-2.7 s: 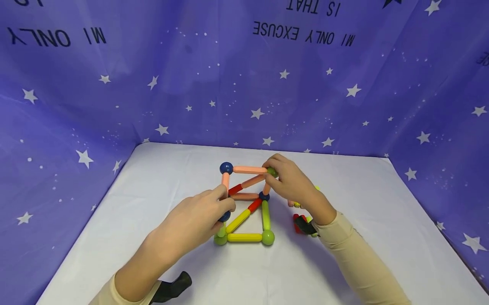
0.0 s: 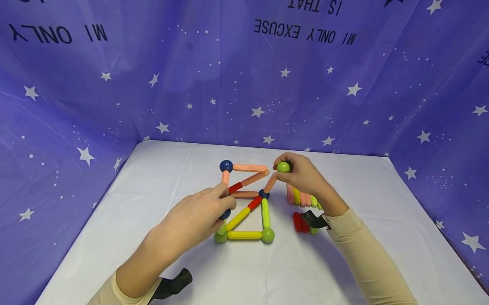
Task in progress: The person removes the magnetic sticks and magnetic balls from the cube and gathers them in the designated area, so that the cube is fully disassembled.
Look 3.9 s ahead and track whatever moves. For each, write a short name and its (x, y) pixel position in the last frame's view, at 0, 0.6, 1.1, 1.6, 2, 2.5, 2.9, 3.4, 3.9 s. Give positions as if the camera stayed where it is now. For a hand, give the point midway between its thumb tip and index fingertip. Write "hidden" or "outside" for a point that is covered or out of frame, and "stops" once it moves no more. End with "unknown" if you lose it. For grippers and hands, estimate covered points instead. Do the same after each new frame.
green magnetic ball: (283, 168) (305, 162) (303, 171) stops
long pink magnetic stick: (250, 168) (250, 168) (250, 168) (250, 168) (250, 168) (250, 169) (247, 184) (270, 181) (319, 176)
right hand: (274, 171) (299, 162) (301, 170) (302, 169) (300, 161) (251, 170) (246, 189) (269, 184) (319, 178)

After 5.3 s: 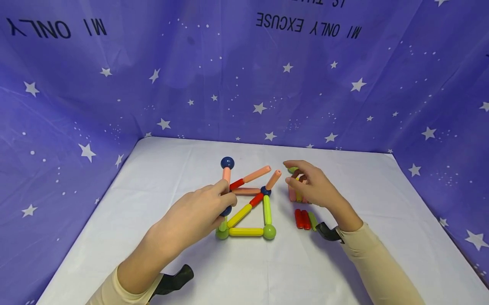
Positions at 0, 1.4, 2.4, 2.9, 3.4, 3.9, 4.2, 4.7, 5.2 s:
long pink magnetic stick: (274, 180) (322, 179) (328, 189) (331, 195) stops
long pink magnetic stick: (257, 175) (257, 175) (257, 175) (257, 174) (257, 178) (283, 162) (310, 165) (338, 188) (336, 192)
right hand: (285, 173) (323, 182) (316, 178) (264, 168) (259, 178) (283, 165) (311, 170) (341, 193) (340, 196)

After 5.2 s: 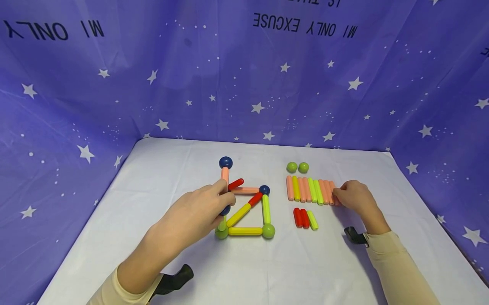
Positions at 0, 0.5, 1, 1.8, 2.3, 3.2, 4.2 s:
short red magnetic stick: (236, 183) (236, 183) (236, 183) (259, 185) (297, 190) (316, 220) (317, 220)
left hand: (224, 215) (224, 214) (223, 215) (224, 214) (224, 215) (223, 214) (210, 168)
right hand: (338, 194) (302, 177) (245, 182) (263, 186) (303, 194) (321, 225) (228, 213)

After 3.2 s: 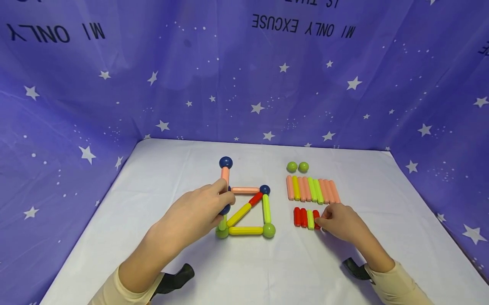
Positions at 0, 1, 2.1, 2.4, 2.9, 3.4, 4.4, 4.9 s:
magnetic stick-and-ball cube frame: (244, 207) (242, 207) (223, 198) (233, 206) (239, 208) stops
dark blue magnetic ball: (225, 208) (223, 207) (246, 187) (261, 197) (268, 204) (268, 203) (301, 170) (320, 167)
long pink magnetic stick: (225, 177) (225, 183) (220, 182) (235, 198) (240, 203) stops
long lime green magnetic stick: (223, 223) (223, 223) (240, 207) (257, 214) (263, 219) (263, 220) (267, 215) (267, 215)
left hand: (224, 213) (210, 168) (200, 176) (213, 206) (220, 213) (225, 212) stops
right hand: (321, 224) (228, 212) (241, 189) (256, 201) (259, 210) (255, 210) (295, 171) (318, 168)

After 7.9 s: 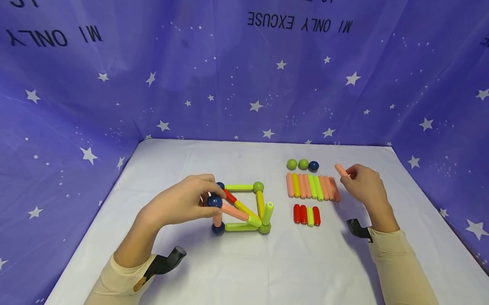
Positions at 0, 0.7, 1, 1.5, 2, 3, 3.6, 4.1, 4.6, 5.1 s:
long pink magnetic stick: (344, 174) (340, 189) stops
long lime green magnetic stick: (268, 213) (268, 213) (268, 213) (268, 213) (280, 225) (313, 192) (344, 180) (346, 189) (346, 191) (346, 193)
right hand: (343, 177) (342, 188) (318, 182) (261, 213) (279, 230) (315, 194) (347, 182) (350, 192) (323, 186) (262, 195)

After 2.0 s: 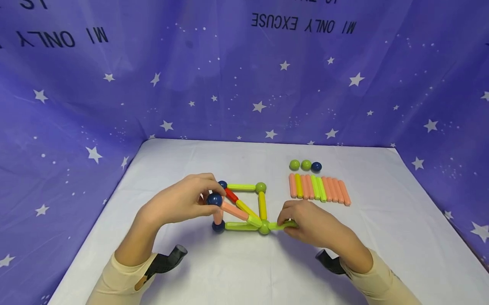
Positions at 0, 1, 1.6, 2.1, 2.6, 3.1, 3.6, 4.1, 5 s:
magnetic stick-and-ball cube frame: (241, 208) (241, 207) (241, 208) (240, 207) (240, 207) (240, 208) (234, 211) stops
long lime green magnetic stick: (283, 225) (316, 192) (347, 181) (349, 190) (349, 192) stops
right hand: (281, 230) (318, 195) (350, 183) (353, 193) (326, 186) (265, 195) (212, 206) stops

